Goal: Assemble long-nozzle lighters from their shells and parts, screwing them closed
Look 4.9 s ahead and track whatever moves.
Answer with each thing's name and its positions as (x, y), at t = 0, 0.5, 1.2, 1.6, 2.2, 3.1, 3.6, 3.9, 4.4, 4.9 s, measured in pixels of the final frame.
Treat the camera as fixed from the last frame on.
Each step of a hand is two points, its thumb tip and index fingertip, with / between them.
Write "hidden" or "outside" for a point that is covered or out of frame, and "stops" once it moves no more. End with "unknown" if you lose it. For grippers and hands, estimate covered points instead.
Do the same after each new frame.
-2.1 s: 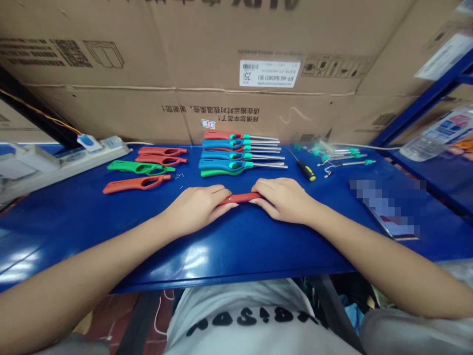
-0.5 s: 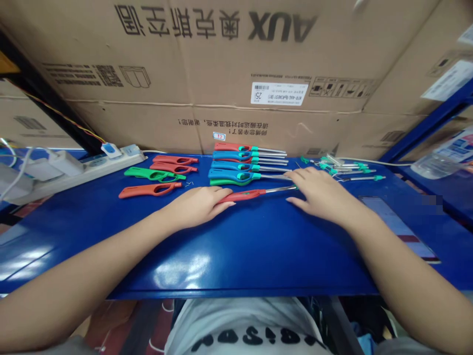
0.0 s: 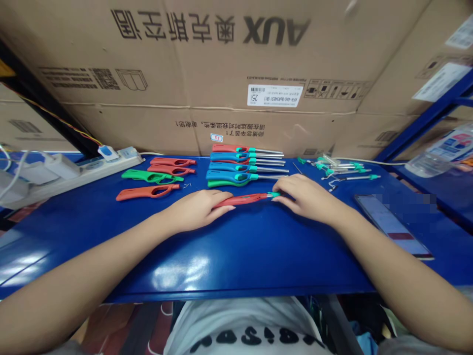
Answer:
red long-nozzle lighter: (250, 198) (247, 205) (247, 206) (251, 213) (264, 218) (257, 225) (262, 223) stops
black and yellow screwdriver: (310, 183) (310, 183) (310, 183) (310, 183) (312, 166) (209, 195) (277, 169) (276, 174) (270, 179) (273, 177)
left hand: (235, 208)/(236, 204) (240, 200)/(236, 225) (242, 203)/(234, 226) (236, 215)/(235, 205) (235, 225)/(244, 213) (239, 237)/(242, 226) (241, 220)/(244, 209) (231, 201)/(236, 189) (230, 207)/(239, 203) (234, 205)/(238, 194)
right hand: (275, 198)/(276, 197) (272, 206)/(265, 202) (270, 210)/(261, 207) (267, 214)/(266, 206) (311, 170)/(311, 163) (221, 193)/(214, 192) (288, 153)/(282, 164) (286, 156)/(280, 171) (280, 162)/(275, 173) (284, 156)/(278, 171)

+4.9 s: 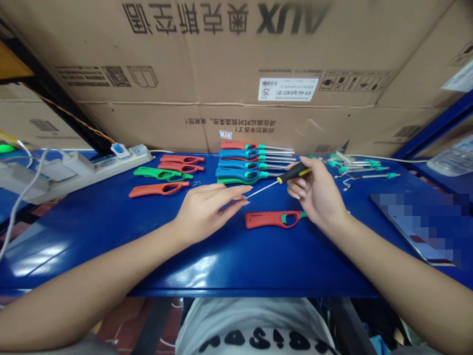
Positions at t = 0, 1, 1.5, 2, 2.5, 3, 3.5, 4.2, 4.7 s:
black and yellow screwdriver: (289, 175) (290, 174) (280, 171) (276, 178) (275, 182) (272, 186) (263, 187) (255, 185) (253, 187)
left hand: (246, 203)/(251, 192) (244, 202)/(248, 189) (251, 213)/(257, 202) (255, 233)/(260, 212) (252, 230)/(256, 218) (252, 230)/(257, 218) (255, 230)/(256, 221) stops
right hand: (300, 152)/(293, 169) (304, 153)/(292, 168) (279, 181)/(285, 145) (272, 191)/(279, 152) (269, 197)/(276, 157) (266, 201)/(270, 162) (256, 204)/(251, 166) (251, 194)/(241, 167) (256, 191)/(238, 167)

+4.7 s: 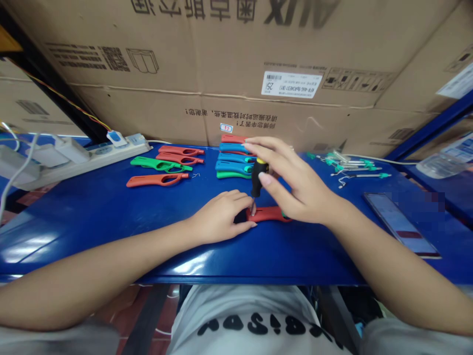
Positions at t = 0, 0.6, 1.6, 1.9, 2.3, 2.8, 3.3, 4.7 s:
black and yellow screwdriver: (259, 177) (263, 182) (269, 187) (272, 186) (269, 184) (272, 183) (265, 180) (261, 188)
right hand: (259, 182)/(242, 159) (259, 181)/(249, 161) (269, 177)/(257, 166) (268, 179)/(263, 175) (266, 188)/(249, 158) (262, 186)/(252, 155) (272, 177)/(251, 160) (261, 191)/(250, 178)

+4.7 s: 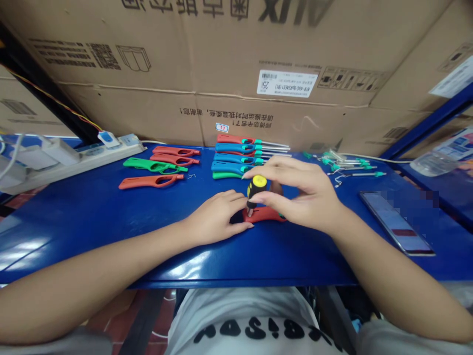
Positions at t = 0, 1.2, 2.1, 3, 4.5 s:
red long-nozzle lighter: (269, 215) (272, 214) (265, 215) (253, 176) (245, 155)
black and yellow screwdriver: (256, 189) (264, 183) (255, 191) (335, 156) (301, 170)
left hand: (252, 225)/(250, 216) (253, 226)/(249, 217) (252, 224)/(249, 218) (233, 181)/(234, 179) (182, 156)/(186, 151)
right hand: (256, 193)/(245, 179) (259, 184)/(251, 172) (250, 198)/(240, 188) (328, 155)/(326, 156) (296, 178)/(296, 162)

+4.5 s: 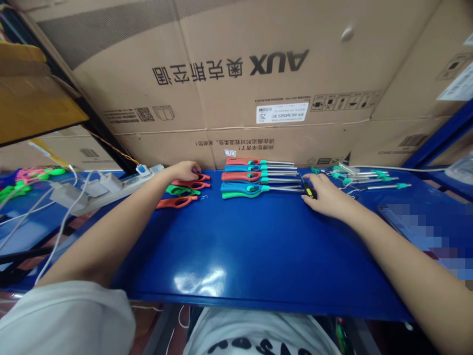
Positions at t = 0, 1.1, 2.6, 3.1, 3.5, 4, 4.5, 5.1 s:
red lighter shell half: (195, 176) (257, 225) (264, 218) stops
red lighter shell half: hidden (252, 229) (263, 222) stops
left hand: (197, 179)/(201, 175) (258, 228)/(262, 221) (257, 223)/(259, 215) (258, 226)/(259, 215) stops
right hand: (303, 195)/(302, 178) (268, 243)/(270, 242) (284, 226)/(285, 224) (286, 229)/(285, 224) (285, 229)/(284, 225) (283, 233)/(283, 228) stops

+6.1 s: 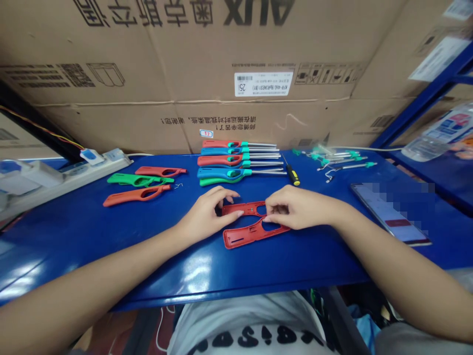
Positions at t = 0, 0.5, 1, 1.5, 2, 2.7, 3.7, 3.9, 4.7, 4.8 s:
red lighter shell half: (255, 233) (256, 228) (255, 220) (255, 224) (253, 221) (241, 222) stops
red lighter shell half: (245, 209) (252, 206) (251, 205) (251, 205) (249, 202) (239, 198) stops
metal nozzle tube with wires: hidden hidden hidden hidden hidden (255, 189) (249, 203) stops
left hand: (241, 212)/(240, 198) (249, 242)/(252, 213) (237, 226)/(241, 217) (239, 231)/(240, 217) (236, 228)/(238, 220) (238, 210)/(233, 191) (236, 205)/(237, 209) (234, 205)/(237, 207) (235, 207)/(239, 213) (233, 211)/(239, 212)
right hand: (266, 220)/(277, 221) (268, 216)/(283, 213) (332, 168)/(328, 164) (338, 170)/(338, 166) unknown

